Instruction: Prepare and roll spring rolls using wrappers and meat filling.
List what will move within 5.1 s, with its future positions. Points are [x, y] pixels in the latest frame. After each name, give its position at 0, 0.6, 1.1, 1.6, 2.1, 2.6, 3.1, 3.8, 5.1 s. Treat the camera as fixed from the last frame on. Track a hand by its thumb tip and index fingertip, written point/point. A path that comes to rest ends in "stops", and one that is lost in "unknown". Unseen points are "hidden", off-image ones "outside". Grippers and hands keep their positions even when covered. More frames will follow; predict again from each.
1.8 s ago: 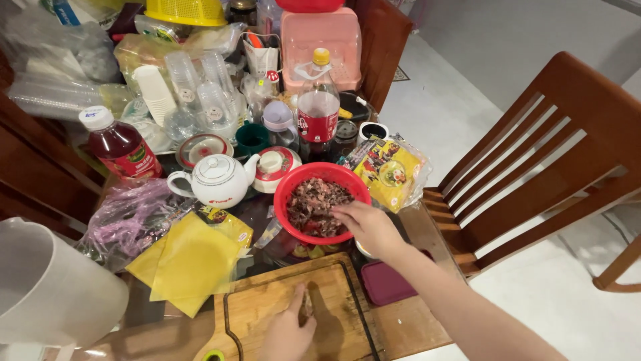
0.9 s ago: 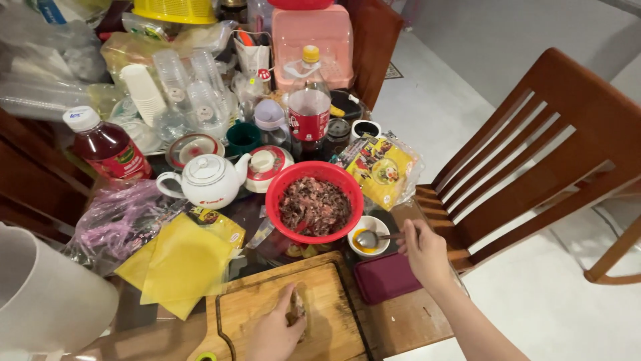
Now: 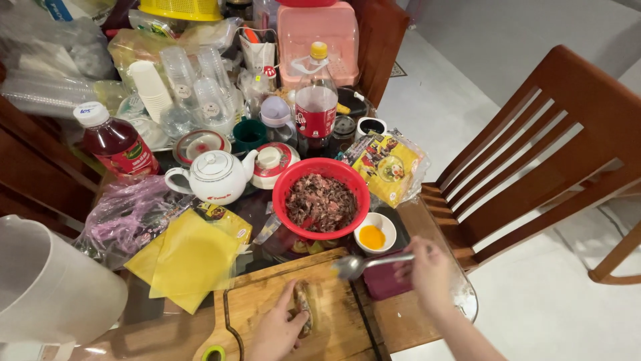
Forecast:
metal spoon: [373, 263] [330, 282] [334, 293] [347, 305] [343, 318] [345, 316] [347, 291] [342, 327] [349, 310]
right hand: [417, 238]/[406, 250] [340, 271]/[343, 278] [342, 285]/[345, 296] [365, 281]/[363, 300] [349, 315]/[354, 325] [357, 305]/[359, 323] [363, 278]/[359, 295] [359, 313]/[359, 327] [365, 301]/[363, 315]

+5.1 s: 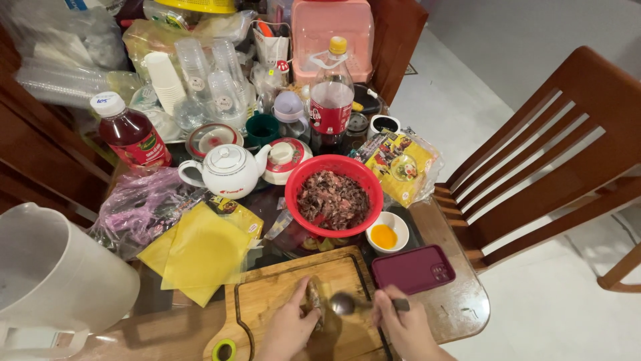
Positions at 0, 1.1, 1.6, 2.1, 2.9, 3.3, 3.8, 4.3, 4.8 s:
metal spoon: [362, 305] [408, 240] stops
rolled spring roll: [316, 305] [320, 292] [316, 288] [312, 289] [314, 300] [316, 295] [315, 294] [263, 292] [253, 297]
left hand: [317, 313]/[305, 274] [315, 306]/[309, 281] [308, 302]/[306, 280] [285, 310]/[298, 287] [293, 350]/[303, 321] [315, 309]/[311, 287] [311, 311]/[304, 287] [266, 309]/[251, 295] [258, 315]/[245, 318]
right hand: [379, 296]/[377, 309] [418, 248]/[418, 248] [330, 290]/[314, 272] [339, 289]/[322, 282] [353, 314]/[334, 304] [330, 308]/[320, 283] [337, 285]/[341, 261] [275, 297]/[273, 280] [247, 291]/[248, 278]

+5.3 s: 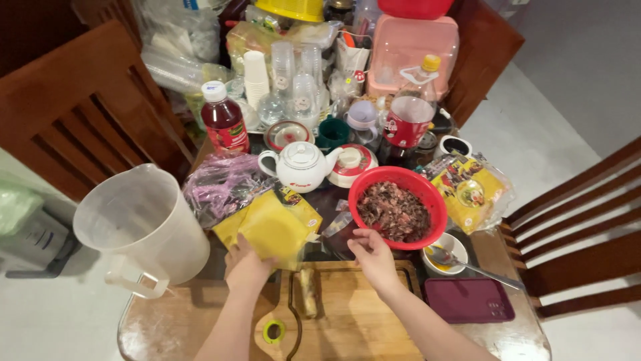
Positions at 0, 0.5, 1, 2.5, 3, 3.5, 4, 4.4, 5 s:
metal spoon: [469, 267] [469, 267] [469, 267] [469, 267] [469, 267] [469, 267] [469, 267] [478, 248] [507, 245]
translucent yellow wrapper sheet: [272, 227] [273, 228] [275, 223] [244, 206] [343, 266] [371, 319] [381, 316] [374, 313] [380, 311]
left hand: [272, 256]/[239, 229] [291, 270]/[289, 246] [286, 233]/[285, 227] [199, 197]/[220, 186] [321, 240]/[317, 235] [346, 299]/[347, 280] [374, 326]/[368, 279] [354, 284]/[351, 257] [371, 310]/[361, 275]
right hand: [351, 242]/[354, 234] [361, 253]/[361, 245] [324, 235]/[318, 237] [321, 206]/[333, 196] [382, 244]/[368, 233] [401, 303]/[407, 292] [497, 274]/[500, 280] [504, 251]/[495, 247] [553, 254]/[540, 253]

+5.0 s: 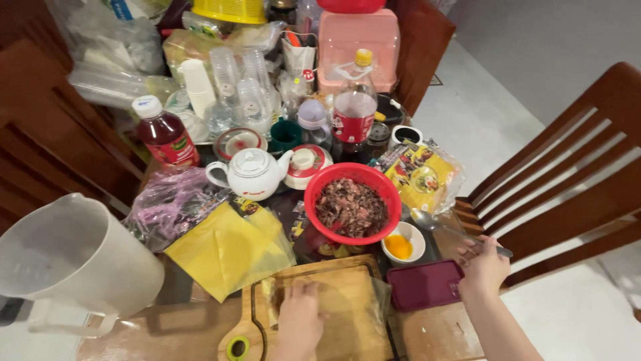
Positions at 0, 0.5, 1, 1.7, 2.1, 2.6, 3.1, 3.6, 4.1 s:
metal spoon: [453, 232] [387, 208] [382, 226] [381, 231] [384, 233] [363, 281] [363, 293] [373, 293] [353, 303]
left hand: [326, 316]/[314, 281] [331, 330]/[340, 308] [325, 324]/[324, 293] [296, 304]/[295, 274] [278, 285]/[289, 263] [299, 291]/[305, 274] stops
right hand: [492, 237]/[481, 237] [413, 206]/[406, 204] [396, 224]/[389, 225] [407, 220]/[399, 223] [420, 226]/[410, 228] [393, 273]/[384, 274] [385, 307]/[380, 301] [401, 299]/[394, 297] [379, 322]/[362, 311]

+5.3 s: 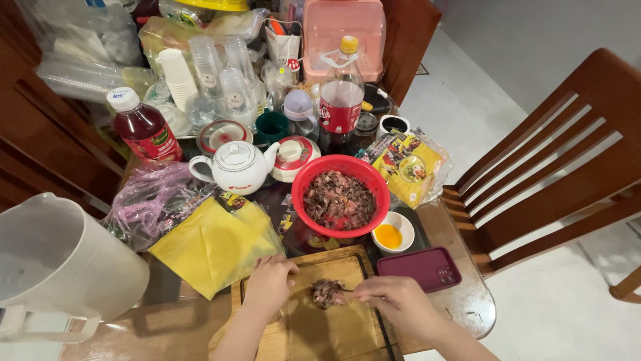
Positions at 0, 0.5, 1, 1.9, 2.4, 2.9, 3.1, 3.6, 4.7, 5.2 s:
metal spoon: [348, 291] [362, 290] [360, 279] [382, 207] stops
left hand: [290, 285]/[294, 274] [297, 280]/[295, 275] [296, 279]/[295, 278] [289, 310]/[299, 304] [324, 316]/[311, 315] [319, 308]/[327, 283] [310, 309]/[323, 284] [307, 310]/[316, 285] [300, 296]/[281, 273] [303, 297]/[301, 279]
right hand: [369, 297]/[359, 291] [390, 292]/[382, 290] [381, 282]/[375, 279] [389, 239]/[396, 236] [349, 311]/[336, 296] [347, 303]/[335, 291] [347, 300]/[334, 289] [338, 320]/[328, 301] [333, 304]/[311, 291] [333, 307]/[316, 285]

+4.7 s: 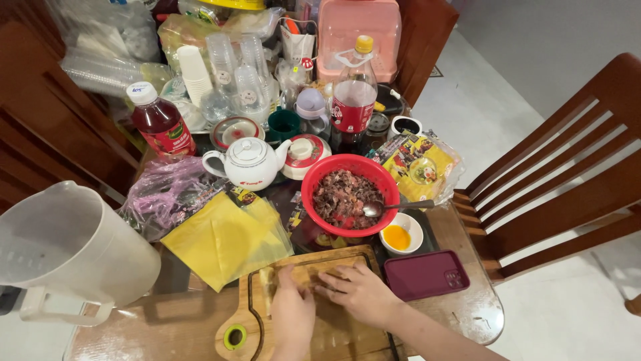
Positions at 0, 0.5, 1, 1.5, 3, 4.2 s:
translucent yellow wrapper sheet: [329, 304] [329, 303] [343, 303] [349, 302] [330, 310] [324, 307]
left hand: [307, 292]/[289, 268] [310, 293]/[308, 275] [310, 309]/[333, 282] [318, 315]/[340, 299] [306, 304]/[341, 292] [306, 307]/[344, 289]
right hand: [340, 301]/[318, 287] [340, 305]/[324, 282] [356, 291]/[355, 270] [354, 280]/[358, 273] [335, 337]/[347, 286] [324, 340]/[328, 325]

